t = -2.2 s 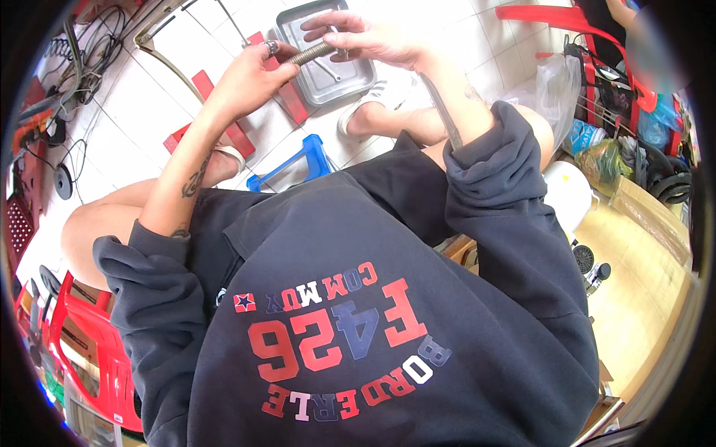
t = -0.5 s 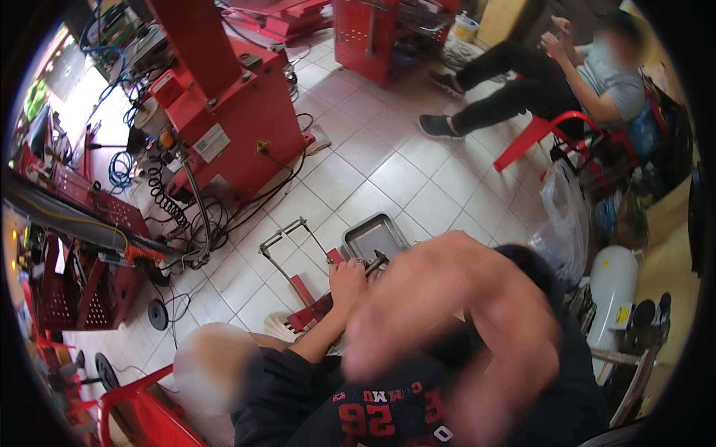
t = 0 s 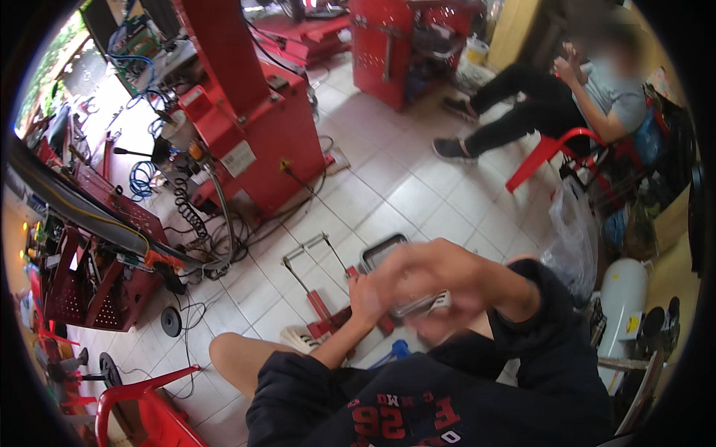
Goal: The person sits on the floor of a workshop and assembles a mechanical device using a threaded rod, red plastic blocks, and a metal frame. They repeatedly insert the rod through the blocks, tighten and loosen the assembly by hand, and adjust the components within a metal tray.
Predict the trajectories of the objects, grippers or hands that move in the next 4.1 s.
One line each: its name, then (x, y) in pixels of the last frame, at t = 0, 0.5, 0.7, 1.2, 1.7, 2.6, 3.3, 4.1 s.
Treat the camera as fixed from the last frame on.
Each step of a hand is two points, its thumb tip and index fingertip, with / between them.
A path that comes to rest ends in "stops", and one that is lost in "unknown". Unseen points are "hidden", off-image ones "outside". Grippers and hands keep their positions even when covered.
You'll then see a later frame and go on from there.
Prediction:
left hand: (392, 288)/(382, 282) (396, 287)/(385, 287) (399, 288)/(386, 289) (394, 286)/(383, 288) (373, 280)/(372, 288) (380, 294)/(374, 291) stops
right hand: (411, 322)/(367, 301) (404, 279)/(396, 274) (401, 270)/(408, 286) (400, 268)/(393, 268) (398, 258)/(407, 278) (401, 255)/(401, 266) (402, 252)/(404, 272) (404, 264)/(412, 284)

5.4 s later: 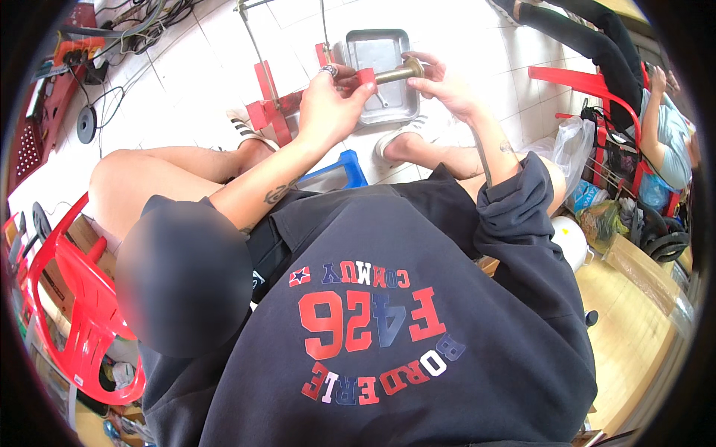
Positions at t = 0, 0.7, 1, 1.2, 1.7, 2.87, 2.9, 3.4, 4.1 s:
threaded metal rod with star knob: (394, 75) (394, 70) (395, 77) (385, 76) (380, 81) (393, 77) (393, 77) (397, 76) (400, 74)
left hand: (372, 85)/(354, 76) (370, 86)/(354, 77) (372, 87)/(354, 74) (372, 87)/(352, 71) (371, 99)/(362, 70) (388, 82)/(377, 76) stops
right hand: (407, 82)/(403, 58) (420, 49)/(399, 57) (408, 56)/(400, 80) (395, 60)/(393, 69) (398, 61)/(392, 62) (412, 56)/(407, 91) (410, 58)/(407, 90) (413, 91)/(396, 52) (419, 85)/(400, 52)

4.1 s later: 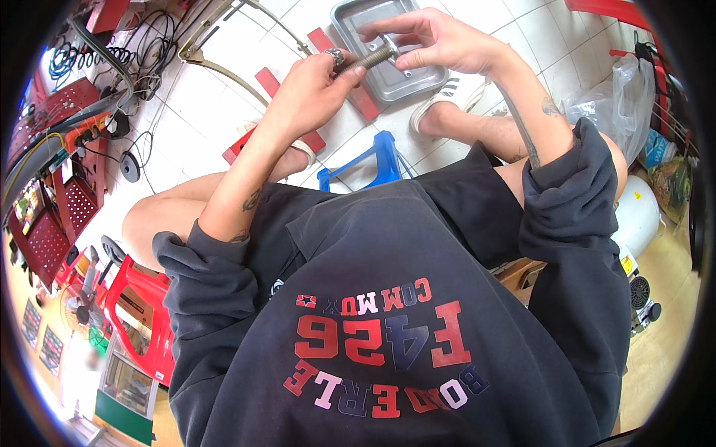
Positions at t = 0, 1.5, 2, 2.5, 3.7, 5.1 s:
threaded metal rod with star knob: (373, 58) (373, 55) (368, 60) (368, 62) (363, 62) (358, 60)
left hand: (359, 72)/(354, 67) (359, 69)/(353, 66) (358, 76)/(340, 53) (366, 83)/(355, 51) (364, 71)/(344, 71) (357, 73)/(343, 72)
right hand: (393, 67)/(361, 31) (372, 32)/(373, 41) (400, 69)/(366, 35) (392, 66)/(362, 35) (377, 23)/(368, 30) (377, 32)/(367, 37)

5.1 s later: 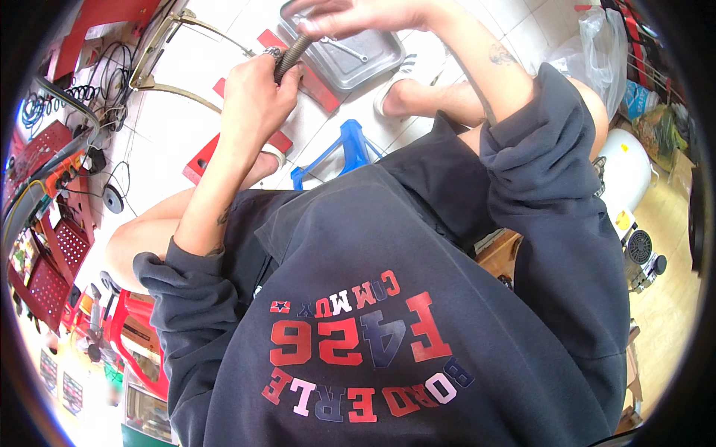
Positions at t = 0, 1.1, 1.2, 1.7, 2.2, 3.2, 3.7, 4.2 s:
threaded metal rod with star knob: (294, 53) (304, 52) (302, 52) (307, 51) (303, 56) (297, 57) (303, 57) (310, 54)
right hand: (303, 20)/(300, 27) (302, 20)/(335, 51) (299, 17)/(334, 50) (301, 16)/(339, 51) (303, 40)/(306, 37) (283, 18)/(289, 30) (297, 29)/(305, 31) (304, 31)/(316, 61)

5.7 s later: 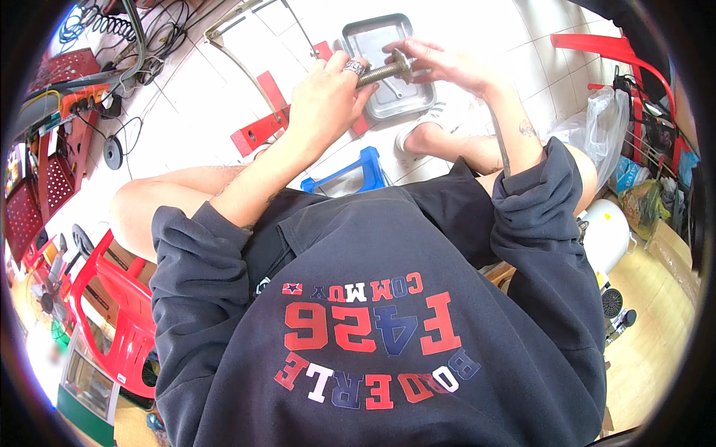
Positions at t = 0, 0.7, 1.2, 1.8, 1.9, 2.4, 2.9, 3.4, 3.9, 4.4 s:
left hand: (373, 89)/(362, 66) (375, 92)/(367, 54) (361, 96)/(339, 61) (354, 102)/(339, 76) (353, 102)/(338, 74) (352, 103)/(338, 76) (354, 104)/(339, 74) (355, 103)/(341, 71) (353, 101)/(339, 75) (355, 102)/(340, 69)
right hand: (410, 38)/(387, 50) (392, 78)/(378, 62) (395, 68)/(380, 51) (389, 42)/(391, 79) (391, 40)/(387, 67) (395, 40)/(385, 47) (386, 67)/(375, 51) (406, 90)/(411, 95) (385, 53)/(386, 56) (403, 40)/(406, 96)

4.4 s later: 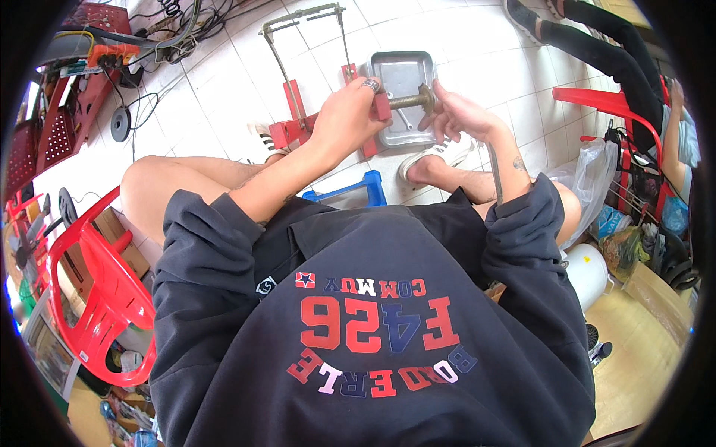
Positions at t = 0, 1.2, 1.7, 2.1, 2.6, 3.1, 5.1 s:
right hand: (436, 77)/(426, 126) (434, 82)/(415, 83) (435, 91)/(425, 75) (430, 75)/(423, 98) (431, 78)/(414, 87) (418, 86)/(414, 110) (418, 77)/(420, 111)

